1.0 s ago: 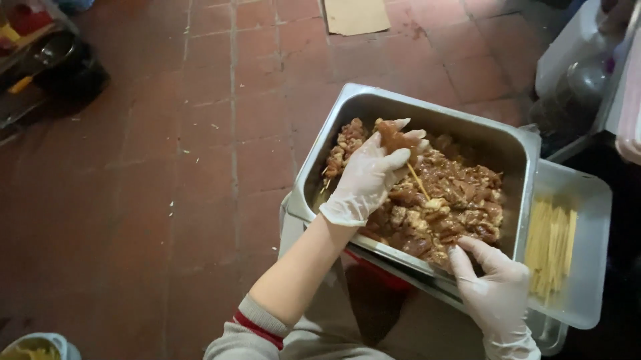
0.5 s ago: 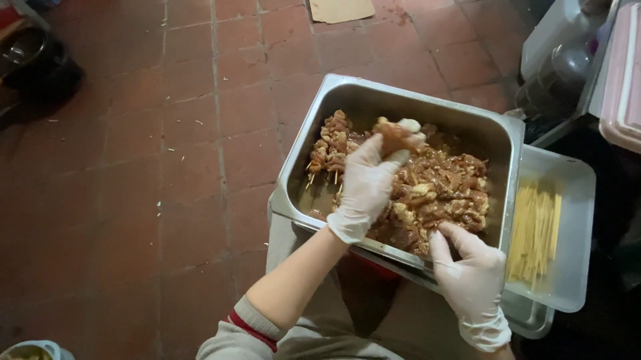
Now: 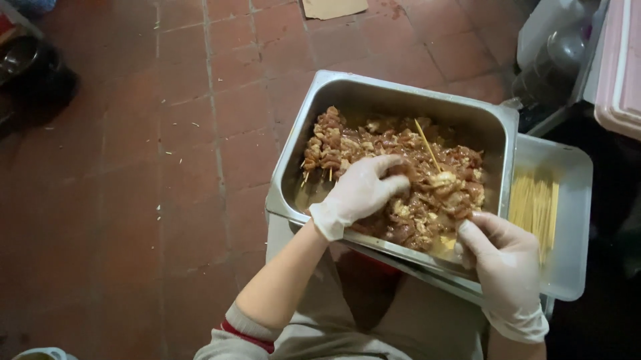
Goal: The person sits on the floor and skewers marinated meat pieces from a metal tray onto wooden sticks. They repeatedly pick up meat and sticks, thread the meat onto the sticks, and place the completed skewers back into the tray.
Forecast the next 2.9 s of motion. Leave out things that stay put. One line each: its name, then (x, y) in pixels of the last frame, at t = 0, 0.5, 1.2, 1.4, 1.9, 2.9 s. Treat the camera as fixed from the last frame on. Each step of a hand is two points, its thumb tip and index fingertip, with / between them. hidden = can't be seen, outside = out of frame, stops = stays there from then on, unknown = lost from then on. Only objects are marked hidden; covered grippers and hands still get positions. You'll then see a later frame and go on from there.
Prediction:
wooden skewer with meat: (445, 182) (428, 185) (426, 184) (448, 182) (461, 181) (425, 199)
left hand: (404, 182)/(414, 183) (422, 179)/(421, 171) (430, 176)/(435, 169) (410, 168)/(418, 157) (392, 171)/(397, 178) (405, 162)/(406, 143)
right hand: (460, 222)/(455, 238) (449, 227)/(450, 218) (447, 230)/(450, 220) (464, 230)/(463, 216) (477, 225)/(475, 223) (446, 240)/(445, 234)

